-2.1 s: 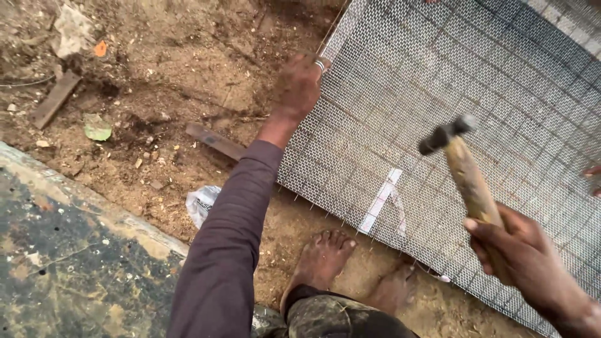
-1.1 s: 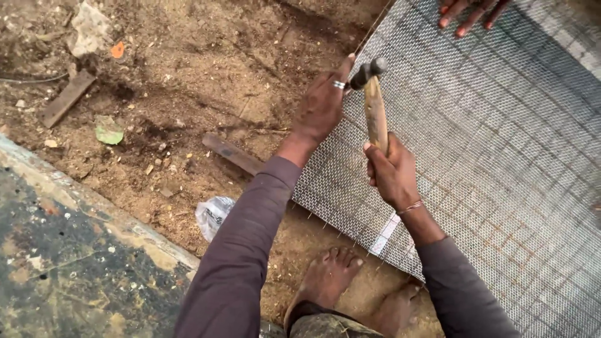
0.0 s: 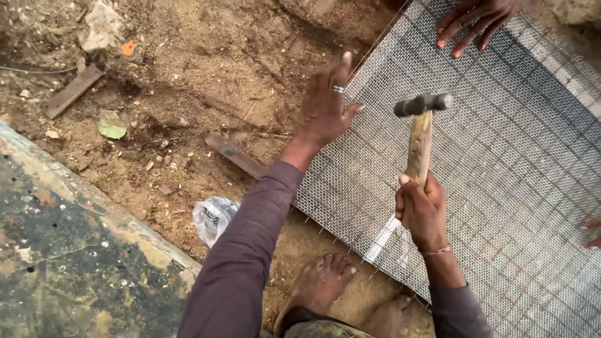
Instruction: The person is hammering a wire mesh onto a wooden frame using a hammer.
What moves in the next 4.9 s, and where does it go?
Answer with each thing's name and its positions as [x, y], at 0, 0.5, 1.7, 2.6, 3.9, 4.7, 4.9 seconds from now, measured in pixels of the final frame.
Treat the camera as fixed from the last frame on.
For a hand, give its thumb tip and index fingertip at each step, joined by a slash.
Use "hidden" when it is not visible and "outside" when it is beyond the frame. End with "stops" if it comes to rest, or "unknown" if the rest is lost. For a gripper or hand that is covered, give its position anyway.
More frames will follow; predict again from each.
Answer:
ball-peen hammer with wooden handle: [420, 143] [404, 130] [413, 102] [374, 111] [378, 102] [394, 110] [374, 126]
left hand: [362, 108]/[349, 58] [365, 107]/[337, 107] [359, 103]/[337, 107] [370, 103]/[331, 85] [364, 107]/[331, 94] [369, 112]/[335, 107] [369, 115]/[337, 108]
right hand: [403, 177]/[403, 177] [390, 165]/[390, 166] [379, 143]/[384, 138] [372, 138]/[371, 142] [376, 130]/[374, 138] [378, 148]/[381, 147] [372, 153]/[381, 138]

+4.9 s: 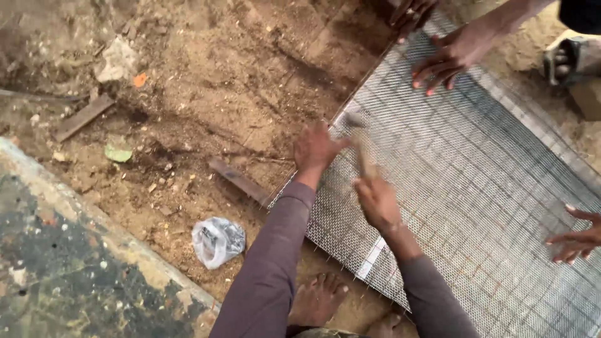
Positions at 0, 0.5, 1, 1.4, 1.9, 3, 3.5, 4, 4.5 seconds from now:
ball-peen hammer with wooden handle: [363, 152] [384, 150] [483, 234] [531, 308] [596, 324] outside [498, 265] [481, 255] [469, 260]
left hand: [357, 143]/[328, 138] [308, 175]/[311, 134] [231, 228]/[233, 212] [231, 222]/[232, 209] [231, 203]/[231, 207] [246, 244]/[235, 238] [301, 246]/[306, 238] [336, 154]/[339, 153] [368, 115]/[368, 111]
right hand: [363, 176]/[370, 164] [378, 177]/[381, 180] [481, 268]/[477, 273] outside outside outside [504, 309]/[501, 312] [487, 292]/[484, 297] [476, 297]/[474, 303]

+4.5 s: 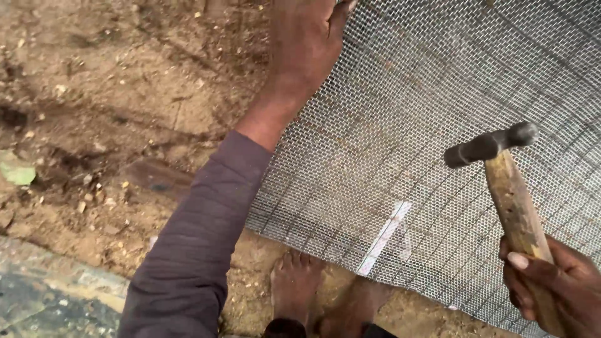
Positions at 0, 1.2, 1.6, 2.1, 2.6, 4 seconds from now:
ball-peen hammer with wooden handle: [513, 202] outside outside outside outside outside
left hand: [352, 1]/outside outside outside [316, 73]/[275, 17] [318, 66]/[285, 26] [326, 63]/[293, 11]
right hand: [513, 252]/[509, 253] [401, 55]/[401, 61] [403, 42]/[396, 44] [417, 39]/[411, 46] [404, 49]/[400, 47] [415, 19]/[404, 41]

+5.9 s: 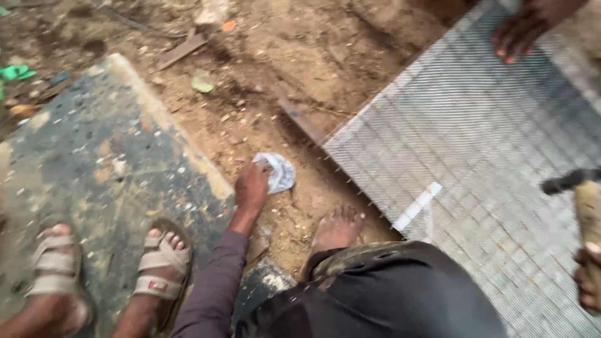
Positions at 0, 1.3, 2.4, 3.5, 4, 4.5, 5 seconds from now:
ball-peen hammer with wooden handle: [588, 216] [548, 217] [554, 214] [575, 94] [515, 49] [553, 61] [560, 81]
left hand: [268, 173]/[265, 172] [382, 160]/[385, 153] [472, 45]/[467, 45] [474, 37]/[466, 43] [471, 40]/[461, 45] unknown
right hand: [595, 202]/[583, 213] [561, 248]/[547, 264] [553, 246]/[539, 251] [564, 128]/[542, 136] [507, 64]/[498, 72] [538, 73]/[515, 80] [541, 74]/[519, 82]

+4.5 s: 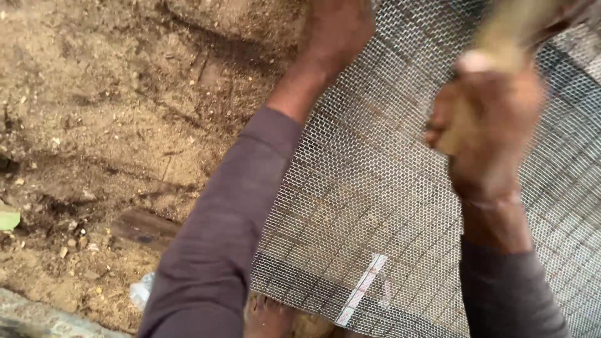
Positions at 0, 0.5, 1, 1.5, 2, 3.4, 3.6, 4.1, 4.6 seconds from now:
ball-peen hammer with wooden handle: [507, 33] [527, 66] [524, 30] [447, 5] [568, 21] [499, 211] [483, 237] [511, 324] outside
right hand: [479, 70]/[447, 73] [489, 63]/[458, 69] [469, 64]/[449, 69] [477, 20]/[450, 39] [519, 13]/[488, 37] [496, 244]/[510, 260] [487, 264]/[491, 275] outside outside

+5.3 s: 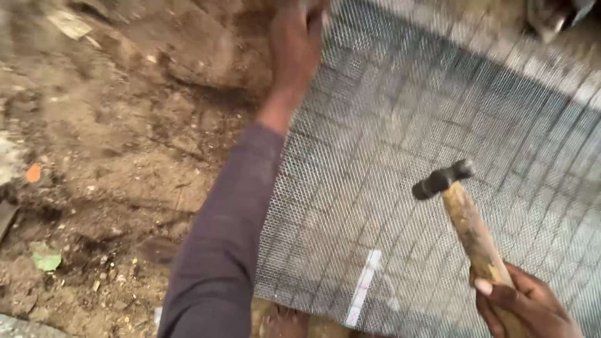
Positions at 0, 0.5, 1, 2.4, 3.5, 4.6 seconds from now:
ball-peen hammer with wooden handle: [469, 230] [480, 243] [457, 224] outside [370, 4] outside
right hand: [478, 278]/[479, 281] [483, 288]/[485, 292] [466, 266]/[464, 273] [375, 33]/[369, 48] [375, 54]/[381, 55] [376, 62]/[390, 65]

